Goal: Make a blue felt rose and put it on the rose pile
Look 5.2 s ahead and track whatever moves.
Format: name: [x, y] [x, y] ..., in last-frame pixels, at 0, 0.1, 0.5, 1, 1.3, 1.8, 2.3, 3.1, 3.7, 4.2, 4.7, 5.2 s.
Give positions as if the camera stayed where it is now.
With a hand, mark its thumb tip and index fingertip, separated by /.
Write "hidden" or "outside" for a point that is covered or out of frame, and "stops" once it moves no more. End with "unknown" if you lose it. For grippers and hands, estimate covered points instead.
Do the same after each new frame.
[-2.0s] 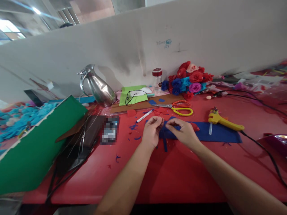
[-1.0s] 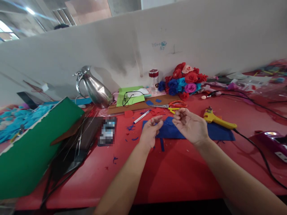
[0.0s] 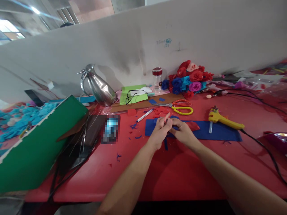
small blue felt petal: [170, 129] [169, 129] [162, 125] [159, 123] [127, 116] [129, 113] stops
thin red-wrapped stem: [166, 118] [165, 118] [159, 113] [163, 115] [165, 116] [169, 118] [156, 114] [150, 115] [154, 117] [155, 119] [163, 118] [161, 118]
small red felt petal: hidden hidden hidden hidden hidden hidden hidden [164, 110] [163, 109] [168, 110] [167, 121] [166, 123]
left hand: [170, 119]/[171, 116] [167, 117]/[169, 114] [154, 111]/[158, 113] [157, 114]/[158, 118] [161, 120]/[161, 118] [170, 121]/[171, 117] [158, 114]/[158, 116] [156, 114]/[154, 119] [162, 119]/[160, 121] [161, 115]/[159, 117] [168, 116]/[165, 120] [165, 117]/[163, 118]
right hand: [165, 127]/[164, 128] [167, 125]/[166, 126] [175, 116]/[176, 119] [201, 106]/[201, 110] [197, 106]/[197, 111] [169, 121]/[169, 124] [169, 125]/[166, 127] [169, 112]/[166, 113] [163, 110]/[161, 109] [167, 106]/[164, 106] [169, 120]/[163, 120] [167, 120]/[164, 117]

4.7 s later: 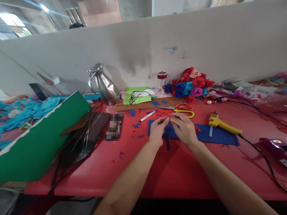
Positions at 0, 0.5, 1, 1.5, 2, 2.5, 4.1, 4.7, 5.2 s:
yellow hot glue gun: [222, 124] [222, 124] [222, 124] [222, 124] [222, 124] [222, 124] [222, 124] [221, 123] [248, 113]
thin red-wrapped stem: [167, 119] [165, 119] [167, 119] [167, 121] [167, 121] [169, 120] [170, 122] [172, 127] [175, 130]
small red felt petal: [170, 121] [169, 124] [168, 132] [167, 133] [167, 133] [168, 133] [167, 133] [182, 141] [184, 146]
left hand: [172, 117]/[168, 120] [168, 118]/[166, 119] [169, 120]/[167, 119] [169, 122]/[165, 118] [172, 120]/[166, 121] [172, 121]/[167, 123] [173, 122]/[170, 124] [183, 138]/[181, 138] [182, 143]/[182, 143]
right hand: [172, 121]/[167, 121] [170, 121]/[168, 118] [171, 119]/[171, 121] [169, 122]/[171, 123] [170, 120]/[171, 123] [173, 118]/[172, 119] [187, 120]/[187, 120] [226, 130]/[226, 123] [240, 122]/[241, 118]

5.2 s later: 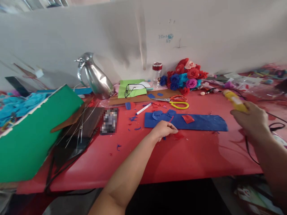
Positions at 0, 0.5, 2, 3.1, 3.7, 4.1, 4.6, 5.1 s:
yellow hot glue gun: [236, 102] [219, 142] [208, 141] [209, 105] [212, 107] stops
thin red-wrapped stem: [171, 121] [171, 121] [174, 125] [167, 114] [166, 115] [167, 117] [168, 114] [166, 112]
small red felt petal: [179, 136] [178, 136] [179, 136] [174, 123] [167, 120] [168, 121] [165, 124] [164, 123]
left hand: [178, 132]/[177, 133] [176, 133]/[176, 133] [175, 137]/[176, 135] [170, 121]/[171, 121] [168, 122]/[167, 116] [169, 122]/[169, 117] [168, 112]/[169, 115] [169, 112]/[167, 115]
right hand: [229, 111]/[230, 106] [213, 154]/[211, 155] [198, 149]/[212, 157] [204, 106]/[200, 105] [172, 119]/[167, 121] [172, 120]/[168, 123] [175, 108]/[174, 110] [174, 105]/[174, 108]

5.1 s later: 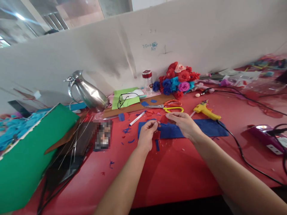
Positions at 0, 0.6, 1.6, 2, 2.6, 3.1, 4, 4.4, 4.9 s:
small red felt petal: [157, 134] [157, 135] [157, 135] [159, 124] [163, 121] stops

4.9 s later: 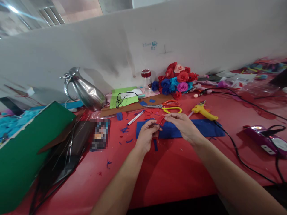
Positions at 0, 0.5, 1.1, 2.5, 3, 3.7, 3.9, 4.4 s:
left hand: [161, 126]/[157, 124] [161, 127]/[157, 126] [161, 127]/[158, 126] [161, 127]/[159, 128] [161, 127]/[158, 127] [162, 128]/[158, 127] [162, 127]/[159, 127] [157, 121]/[156, 126]

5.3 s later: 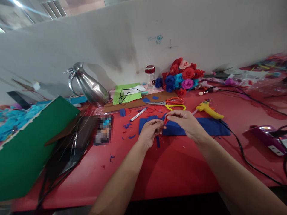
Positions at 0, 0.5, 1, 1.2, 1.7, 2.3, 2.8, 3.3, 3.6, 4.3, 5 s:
thin red-wrapped stem: [165, 122] [166, 122] [162, 121] [160, 119] [161, 120] [158, 119] [158, 121] stops
small red felt petal: [166, 119] [166, 119] [162, 114] [160, 113] [161, 112] [159, 113] stops
left hand: [164, 123]/[163, 124] [165, 123]/[164, 125] [162, 120]/[160, 122] [160, 119]/[158, 120] [161, 118]/[158, 118] [157, 118]/[154, 115] [159, 119]/[155, 118] [157, 119]/[152, 114] [156, 118]/[150, 112] [152, 113]/[151, 114] [154, 114]/[152, 115]
right hand: [166, 117]/[166, 117] [167, 117]/[166, 117] [169, 115]/[167, 112] [165, 118]/[165, 115] [159, 124]/[159, 123] [159, 123]/[159, 124] [160, 124]/[158, 126] [161, 124]/[158, 126] [161, 124]/[158, 126] [162, 122]/[163, 124] [162, 123]/[161, 125]

